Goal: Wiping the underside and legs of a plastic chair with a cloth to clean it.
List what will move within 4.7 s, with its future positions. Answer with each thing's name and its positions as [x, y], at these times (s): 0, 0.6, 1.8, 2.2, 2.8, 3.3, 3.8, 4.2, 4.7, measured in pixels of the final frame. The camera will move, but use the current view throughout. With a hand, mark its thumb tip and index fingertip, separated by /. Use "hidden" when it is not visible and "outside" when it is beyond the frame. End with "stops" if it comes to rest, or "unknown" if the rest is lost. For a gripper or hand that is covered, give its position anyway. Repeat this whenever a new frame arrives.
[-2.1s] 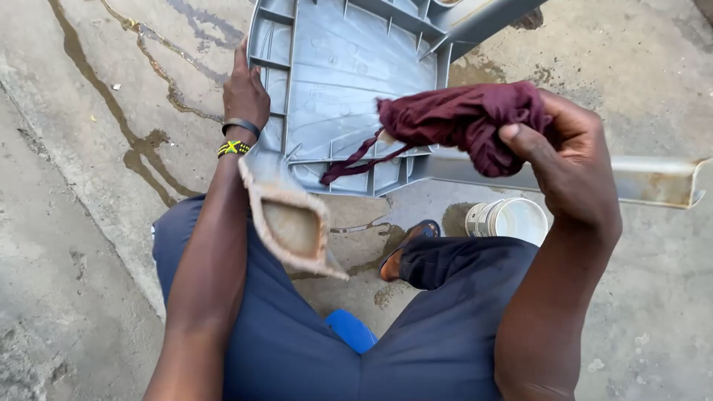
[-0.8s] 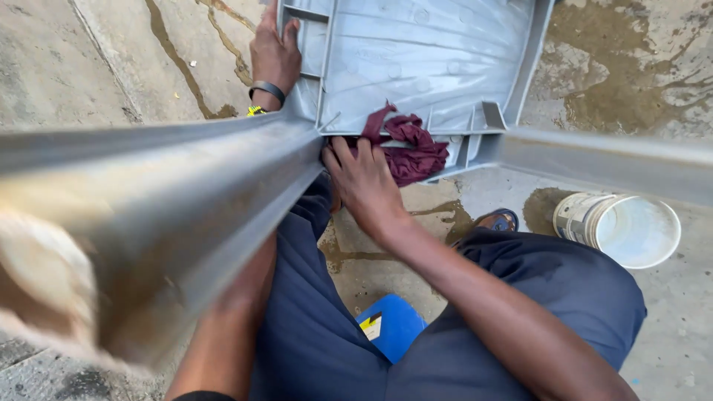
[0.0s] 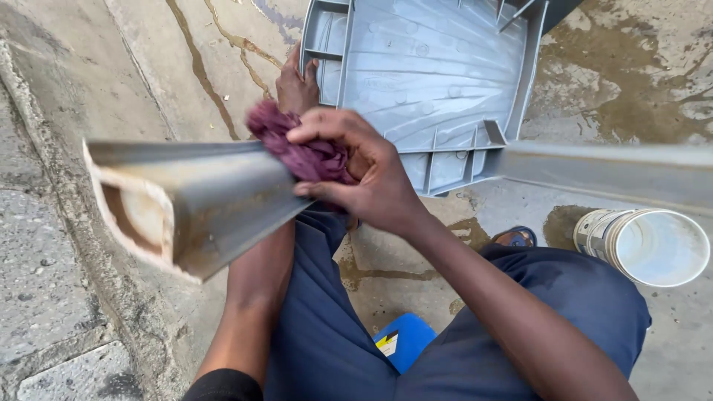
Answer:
gray plastic chair: [423, 95] [430, 93] [457, 92] [461, 96] [455, 98] [453, 87] [453, 89] [455, 93] [415, 94]
maroon cloth: [303, 147] [283, 157] [368, 130] [356, 137] [346, 156] [350, 123] [349, 134] [367, 132] [446, 38]
left hand: [311, 59]/[301, 39] [322, 57]/[314, 33] [330, 35]/[334, 26] [332, 37]/[337, 24] [328, 33]/[335, 21] [325, 36]/[336, 17] [327, 43]/[336, 23] [337, 38]/[347, 14] [333, 42]/[345, 24]
right hand: [296, 191]/[295, 136] [301, 185]/[284, 146] [347, 145]/[347, 119] [338, 148]/[337, 133] [319, 149]/[323, 137] [345, 155]/[342, 129] [354, 166]/[344, 150] [361, 146]/[349, 143] [410, 57]/[424, 29]

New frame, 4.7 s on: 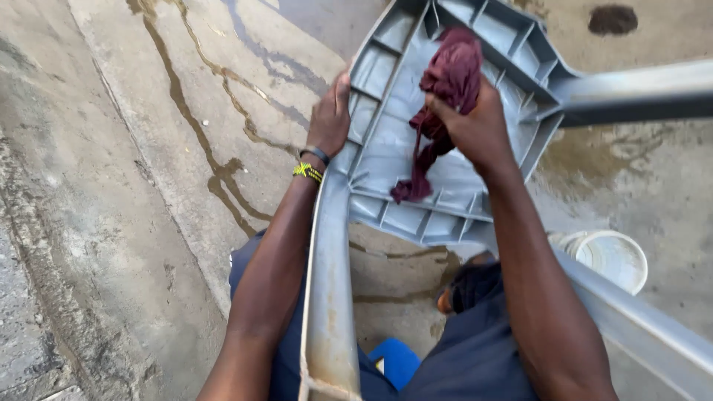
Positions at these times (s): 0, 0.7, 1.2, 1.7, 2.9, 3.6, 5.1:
gray plastic chair: [414, 128] [430, 134] [421, 120] [423, 124] [428, 105] [429, 114] [428, 103]
maroon cloth: [449, 84] [343, 157] [342, 152] [359, 157] [359, 157] [401, 180] [441, 175]
left hand: [345, 80]/[351, 64] [334, 76]/[337, 84] [322, 78]/[322, 93] [326, 78]/[330, 79] [322, 74]/[327, 62] [327, 74]/[328, 68] [314, 95]/[317, 92]
right hand: [425, 98]/[436, 75] [372, 173]/[348, 162] [375, 170]/[350, 160] [459, 285]/[432, 266] [390, 207]/[380, 143] [387, 233]/[371, 194] [408, 209]/[418, 199]

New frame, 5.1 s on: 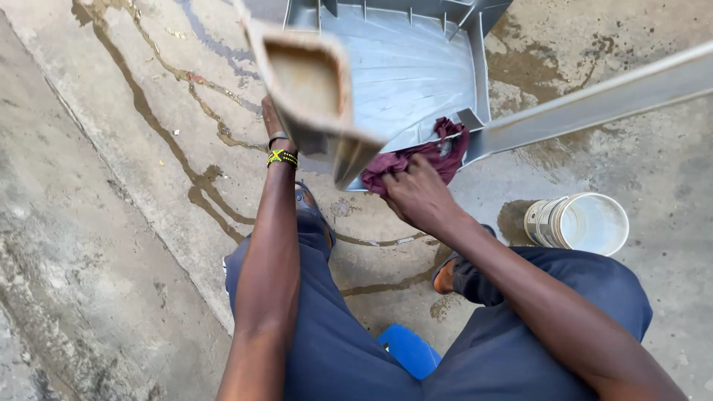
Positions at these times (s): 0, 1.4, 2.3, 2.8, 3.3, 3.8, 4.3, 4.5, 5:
gray plastic chair: [396, 89] [400, 99] [393, 85] [402, 95] [399, 91] [397, 92] [393, 88] [396, 86] [378, 86]
maroon cloth: [414, 162] [396, 193] [413, 163] [405, 184] [412, 173] [401, 183] [415, 171] [421, 170] [390, 173]
left hand: [278, 94]/[282, 91] [296, 67]/[294, 59] [285, 82]/[289, 90] [298, 63]/[296, 60] [297, 63]/[299, 78] [291, 68]/[289, 66] [289, 67]/[287, 66] [290, 67]/[288, 67] [276, 78]/[280, 82]
right hand: [386, 200]/[394, 188] [379, 223]/[372, 193] [414, 190]/[409, 173] [393, 212]/[388, 188] [417, 199]/[408, 185] [404, 222]/[396, 201] [379, 174]/[398, 202] [360, 181]/[387, 197] [383, 181]/[401, 197]

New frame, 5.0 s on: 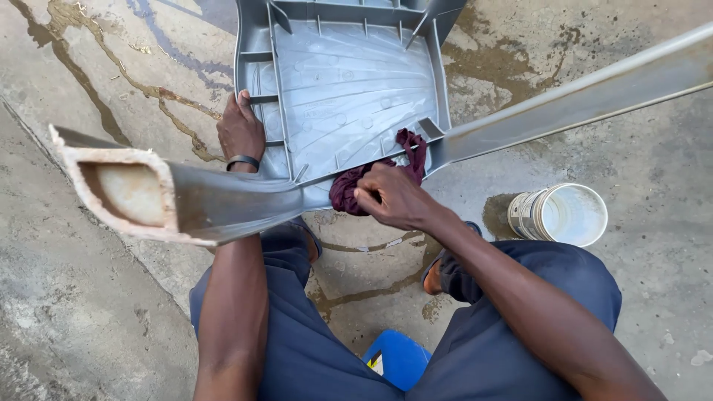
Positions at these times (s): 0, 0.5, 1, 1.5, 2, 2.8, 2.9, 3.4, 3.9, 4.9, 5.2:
gray plastic chair: [348, 95] [351, 95] [358, 89] [362, 82] [361, 105] [365, 117] [360, 116] [360, 118] [358, 124] [362, 104] [368, 105]
maroon cloth: [365, 184] [368, 187] [388, 166] [441, 151] [431, 145] [389, 201] [400, 184] [338, 221] [444, 142] [450, 129] [498, 124]
left hand: [240, 94]/[246, 98] [241, 90]/[251, 96] [255, 88]/[257, 92] [255, 82]/[254, 82] [254, 86]/[258, 94] [255, 82]/[260, 90] [250, 88]/[256, 101] [251, 86]/[253, 104] [257, 81]/[253, 111] [239, 115]/[238, 125] [232, 107]/[243, 117]
right hand: [358, 194]/[378, 208] [361, 165]/[362, 190] [363, 184]/[369, 196] [463, 135]/[447, 140] [452, 109]/[448, 117] [369, 210]/[364, 194] [381, 189]/[389, 179] [348, 244]/[331, 219] [451, 147]/[453, 125] [472, 132]/[485, 143] [540, 105]/[564, 110]

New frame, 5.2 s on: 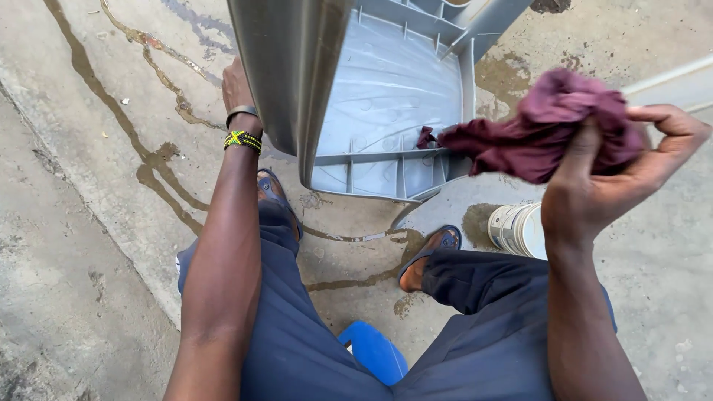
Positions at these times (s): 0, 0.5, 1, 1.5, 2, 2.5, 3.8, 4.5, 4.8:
gray plastic chair: [384, 91] [394, 105] [398, 104] [396, 105] [393, 103] [398, 102] [386, 98] [389, 88] [391, 89]
maroon cloth: [551, 128] [418, 163] [419, 155] [445, 162] [413, 162] [400, 177] [448, 144] [395, 152] [388, 153]
left hand: [240, 66]/[250, 80] [247, 59]/[279, 54] [270, 45]/[275, 53] [252, 59]/[268, 48] [246, 57]/[279, 55] [252, 64]/[253, 81] [241, 61]/[256, 46] [250, 66]/[263, 77] [261, 62]/[271, 72]
right hand: [600, 115]/[629, 123] [408, 181]/[398, 163] [410, 166]/[407, 142] [466, 116]/[477, 126] [423, 179]/[431, 164] [404, 193]/[402, 193] [453, 186]/[445, 172] [427, 151]/[431, 139] [451, 155]/[445, 124]

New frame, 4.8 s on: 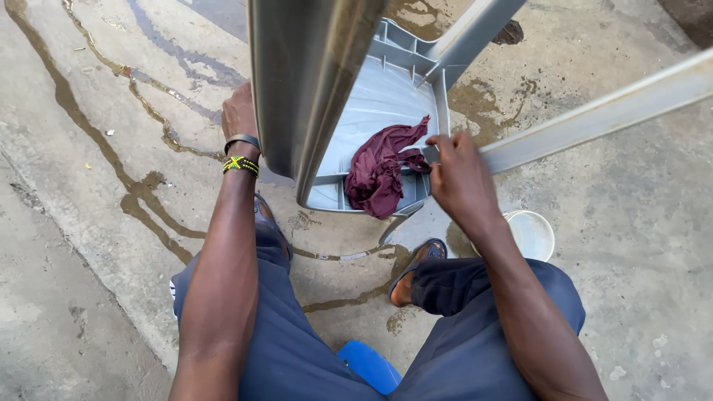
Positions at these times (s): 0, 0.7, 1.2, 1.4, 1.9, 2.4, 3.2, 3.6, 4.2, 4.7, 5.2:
gray plastic chair: [377, 114] [376, 124] [369, 123] [371, 126] [361, 125] [377, 125] [377, 113] [375, 105] [429, 104] [421, 94] [439, 84]
maroon cloth: [379, 169] [384, 190] [376, 199] [375, 202] [468, 58] [319, 133] [347, 165] [338, 153] [355, 141] [329, 250] [420, 205]
left hand: [258, 93]/[266, 102] [255, 95]/[266, 105] [261, 100]/[249, 83] [255, 99]/[278, 73] [281, 84]/[280, 75] [279, 75]/[276, 70] [282, 80]/[278, 79] [74, 38]/outside [685, 306]/[709, 249] [536, 181]/[539, 145] [568, 211]/[514, 183]
right hand: [435, 169]/[428, 141] [445, 188]/[440, 187] [408, 211]/[425, 200] [411, 194]/[412, 197] [511, 83]/[535, 51] [322, 172]/[304, 145] [337, 233]/[338, 177] [322, 207]/[329, 161] [322, 191]/[343, 152] [356, 242]/[375, 245] [437, 168]/[418, 175]

